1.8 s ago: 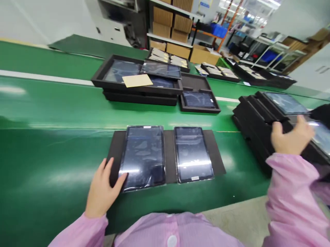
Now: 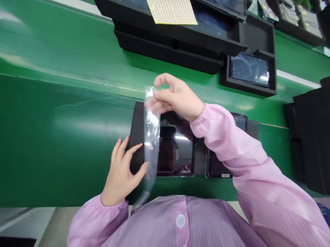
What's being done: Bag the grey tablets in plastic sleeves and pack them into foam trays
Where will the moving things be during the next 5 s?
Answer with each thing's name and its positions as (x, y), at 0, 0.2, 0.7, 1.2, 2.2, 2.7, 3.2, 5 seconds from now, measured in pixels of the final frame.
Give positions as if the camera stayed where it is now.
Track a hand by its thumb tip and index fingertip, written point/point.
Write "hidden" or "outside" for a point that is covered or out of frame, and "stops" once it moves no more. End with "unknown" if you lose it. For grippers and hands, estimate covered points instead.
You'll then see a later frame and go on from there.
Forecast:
grey tablet: (223, 154) (223, 154) (223, 154) (223, 154) (223, 154) (223, 154) (223, 154) (173, 142)
clear plastic film with label: (151, 141) (146, 138) (176, 135) (175, 138) (175, 138) (175, 138) (175, 138) hidden
clear plastic film with label: (223, 154) (223, 154) (223, 154) (223, 154) (237, 146) (291, 143) (207, 143) (175, 144)
left hand: (143, 159)/(140, 146) (144, 159)/(138, 143) (167, 157)/(176, 143) (209, 174)/(212, 155) (209, 161)/(202, 137) (209, 163)/(200, 135) (205, 164)/(210, 137) (161, 152)/(156, 136)
right hand: (152, 92)/(151, 85) (159, 90)/(151, 82) (235, 109)/(233, 104) (237, 161)/(237, 148) (244, 127)/(242, 129) (289, 129)/(289, 128) (218, 103)/(214, 97) (191, 127)/(193, 131)

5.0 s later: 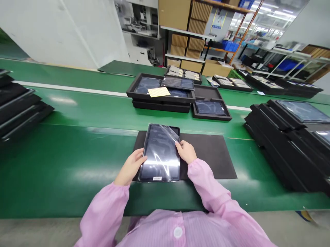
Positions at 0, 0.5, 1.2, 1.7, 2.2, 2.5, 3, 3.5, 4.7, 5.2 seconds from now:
grey tablet: (162, 152) (159, 156) (181, 139) (198, 125) (198, 129) (198, 128) (200, 127) (197, 125) (197, 125) (201, 129)
grey tablet: (161, 154) (158, 155) (180, 143) (192, 127) (190, 133) (190, 132) (193, 131) (190, 128) (190, 129) (193, 134)
clear plastic film with label: (161, 154) (158, 155) (179, 145) (188, 129) (185, 136) (185, 136) (187, 133) (185, 132) (185, 133) (188, 136)
left hand: (150, 154)/(149, 149) (153, 144)/(150, 146) (160, 141)/(157, 139) (189, 93)/(190, 107) (194, 96)/(194, 111) (192, 96)/(193, 110) (193, 97)/(194, 110) (190, 96)/(189, 110) (190, 96)/(187, 110) (193, 98)/(194, 113)
right hand: (173, 144)/(176, 147) (172, 143)/(176, 142) (200, 132)/(194, 135) (193, 139)/(200, 119) (197, 134)/(202, 115) (195, 137)/(201, 116) (193, 144)/(202, 113) (184, 153)/(199, 112) (195, 152)/(199, 115) (196, 145)/(203, 114)

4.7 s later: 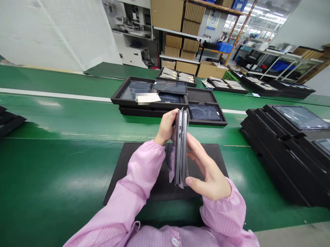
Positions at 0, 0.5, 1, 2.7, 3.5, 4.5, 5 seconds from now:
grey tablet: (184, 147) (189, 154) (187, 167) (176, 146) (175, 142) (178, 148) (184, 156)
grey tablet: (178, 147) (182, 154) (180, 167) (171, 146) (171, 144) (173, 148) (178, 157)
clear plastic film with label: (173, 151) (176, 156) (175, 169) (168, 152) (167, 150) (169, 153) (174, 158)
left hand: (176, 109)/(176, 122) (180, 113)/(183, 126) (181, 123)/(184, 135) unknown
right hand: (183, 178)/(186, 135) (185, 170)/(191, 134) (182, 171)/(187, 141) (172, 190)/(174, 141) (181, 171)/(169, 143) (178, 169)/(174, 139) (186, 156)/(180, 134)

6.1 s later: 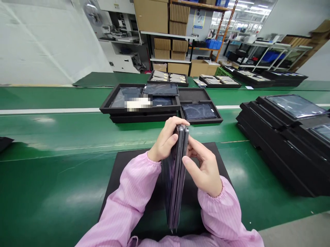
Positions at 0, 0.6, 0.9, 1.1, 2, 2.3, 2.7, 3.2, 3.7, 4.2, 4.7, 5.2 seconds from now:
grey tablet: (180, 176) (185, 184) (184, 187) (186, 200) (186, 184) (178, 161) (166, 148) (170, 148) (172, 144) stops
grey tablet: (173, 176) (177, 184) (176, 188) (177, 200) (177, 185) (171, 165) (160, 151) (162, 151) (164, 148) stops
clear plastic film with label: (169, 176) (173, 185) (171, 190) (173, 202) (173, 185) (166, 169) (157, 154) (158, 154) (160, 151) stops
left hand: (178, 138)/(188, 129) (186, 150)/(195, 138) (184, 154)/(195, 139) (187, 168)/(201, 148) (161, 136)/(166, 133) (150, 113)/(163, 127) (144, 110)/(157, 119) (149, 110)/(160, 120) (152, 109)/(159, 120) stops
right hand: (183, 155)/(176, 133) (192, 152)/(184, 147) (190, 158)/(185, 151) (180, 168)/(194, 162) (183, 179)/(191, 173) (173, 189)/(182, 180) (172, 185)/(169, 155) (178, 184)/(173, 156) (184, 180)/(176, 155) (187, 181)/(177, 154) (188, 180)/(179, 155) (190, 186)/(177, 155)

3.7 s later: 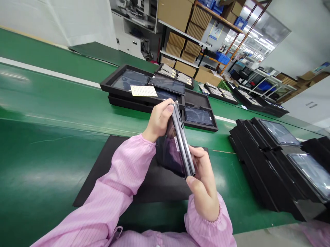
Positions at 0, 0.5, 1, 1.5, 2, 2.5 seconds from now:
right hand: (186, 178)/(184, 152) (189, 179)/(186, 151) (190, 179)/(187, 152) (192, 185)/(186, 153) (188, 180)/(187, 152) (187, 182)/(187, 153)

